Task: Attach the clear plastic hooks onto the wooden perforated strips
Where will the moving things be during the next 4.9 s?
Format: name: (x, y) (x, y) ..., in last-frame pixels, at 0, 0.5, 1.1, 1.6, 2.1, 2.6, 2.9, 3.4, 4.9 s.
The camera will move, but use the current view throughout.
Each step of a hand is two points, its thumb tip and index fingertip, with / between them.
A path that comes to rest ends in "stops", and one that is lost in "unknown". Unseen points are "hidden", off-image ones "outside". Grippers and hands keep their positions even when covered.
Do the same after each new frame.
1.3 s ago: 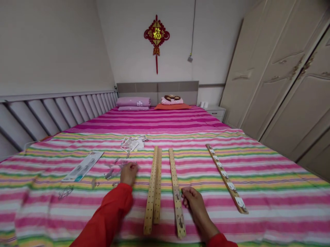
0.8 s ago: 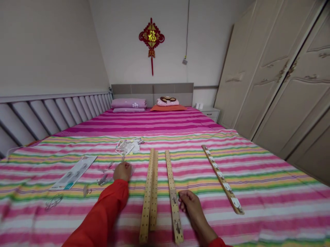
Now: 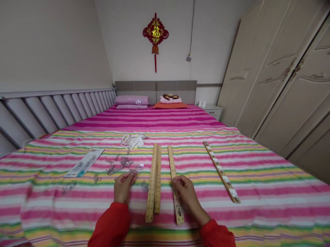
clear plastic adhesive hook: (134, 173) (156, 184) (172, 191) (178, 188) (177, 189) (176, 190) (177, 191) (180, 190) (175, 171)
left hand: (134, 173)/(131, 174) (155, 183)/(152, 184) (168, 191)/(168, 188) (171, 192)/(173, 194) (172, 192)/(174, 191) (173, 192)/(171, 187) (175, 194)/(176, 191) (176, 197)/(172, 194) (173, 171)/(171, 171)
right hand: (173, 179)/(175, 182) (161, 190)/(163, 184) (177, 189)/(176, 186) (182, 185)/(182, 185) (182, 186)/(182, 185) (178, 191)/(174, 187) (178, 196)/(179, 186) (183, 190)/(183, 192) (176, 169)/(177, 169)

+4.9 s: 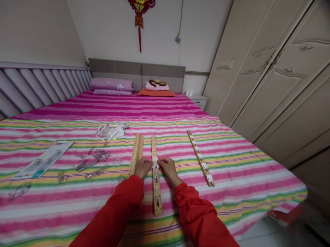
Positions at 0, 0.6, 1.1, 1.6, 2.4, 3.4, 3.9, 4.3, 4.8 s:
clear plastic adhesive hook: (121, 179) (121, 179) (121, 179) (121, 180) (122, 182) (122, 178) (146, 185) (153, 177) (154, 156)
left hand: (154, 162)/(152, 163) (152, 163)/(152, 164) (152, 164)/(151, 162) (152, 157)/(149, 162) (125, 187)/(123, 171) (117, 184)/(123, 171) (140, 181)/(148, 186) (150, 169)/(154, 179) (156, 153)/(153, 155)
right hand: (157, 160)/(158, 161) (158, 161)/(157, 162) (158, 162)/(159, 162) (159, 161)/(160, 163) (165, 176)/(166, 175) (160, 177)/(160, 177) (152, 180)/(150, 179) (157, 174)/(157, 175) (156, 152)/(159, 154)

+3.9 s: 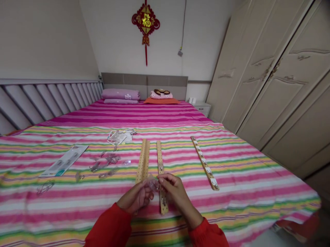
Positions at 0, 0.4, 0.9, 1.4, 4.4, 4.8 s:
clear plastic adhesive hook: (154, 183) (160, 177) (161, 158) (160, 156) (161, 159) (160, 162)
left hand: (149, 179)/(155, 184) (158, 169)/(161, 179) (162, 155)/(160, 158) (160, 155)/(157, 156) unknown
right hand: (160, 178)/(158, 178) (163, 173)/(164, 175) (163, 155)/(165, 157) (162, 154)/(164, 156) (162, 158)/(160, 158) (161, 161)/(159, 162)

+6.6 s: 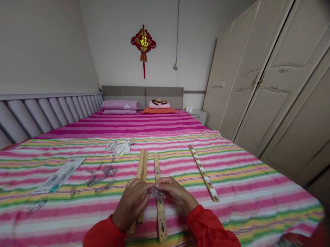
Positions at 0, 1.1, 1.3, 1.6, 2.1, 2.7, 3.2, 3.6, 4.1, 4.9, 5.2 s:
clear plastic adhesive hook: (156, 193) (157, 160) (157, 161) stops
clear plastic adhesive hook: hidden hidden hidden hidden hidden hidden hidden hidden (105, 187) (120, 181) (126, 178)
left hand: (148, 192)/(157, 182) (157, 159)/(156, 160) (156, 160)/(156, 161) (155, 161)/(155, 161) (154, 162)/(155, 162) (154, 162)/(156, 160) (154, 164)/(157, 161) (154, 164)/(155, 161) (110, 188)/(109, 182) unknown
right hand: (156, 185)/(156, 189) (159, 159)/(161, 160) (159, 159)/(161, 160) (160, 161)/(160, 161) (160, 162)/(160, 162) (160, 162)/(160, 162) (159, 163)/(160, 163) (161, 162)/(162, 166) (164, 174)/(165, 175) (164, 177)/(165, 176) (165, 177)/(166, 176)

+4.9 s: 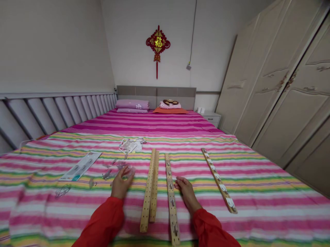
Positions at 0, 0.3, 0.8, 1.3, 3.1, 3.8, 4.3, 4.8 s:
clear plastic adhesive hook: (134, 177) (139, 175) (153, 177) (161, 183) (169, 155) (168, 155) (168, 156) (201, 151)
right hand: (176, 179)/(177, 178) (177, 179)/(178, 178) (168, 179)/(168, 182) (165, 183)/(165, 186) (170, 154)/(168, 155) (170, 156)/(168, 156) (170, 158)/(169, 155) (175, 158)/(175, 162)

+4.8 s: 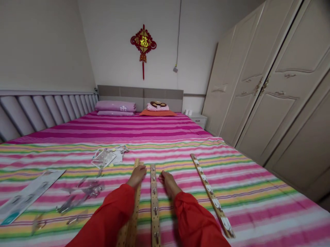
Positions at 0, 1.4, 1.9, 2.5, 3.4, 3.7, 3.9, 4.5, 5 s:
perforated wooden strip: (155, 215) (167, 223) (203, 200) (208, 197) (203, 196) stops
perforated wooden strip: (136, 204) (136, 204) (136, 204) (136, 204) (136, 204) (131, 214) (131, 214) (151, 220) (152, 218)
left hand: (150, 167)/(149, 167) (113, 220)/(114, 215) (113, 221)/(113, 216) (114, 221)/(114, 215) (114, 221)/(115, 218) (120, 223)/(124, 211) (122, 224)/(126, 212) (114, 223)/(118, 218) (70, 223)/(72, 219)
right hand: (161, 169)/(162, 175) outside outside/(212, 241) (222, 240)/(219, 234) outside outside outside outside outside

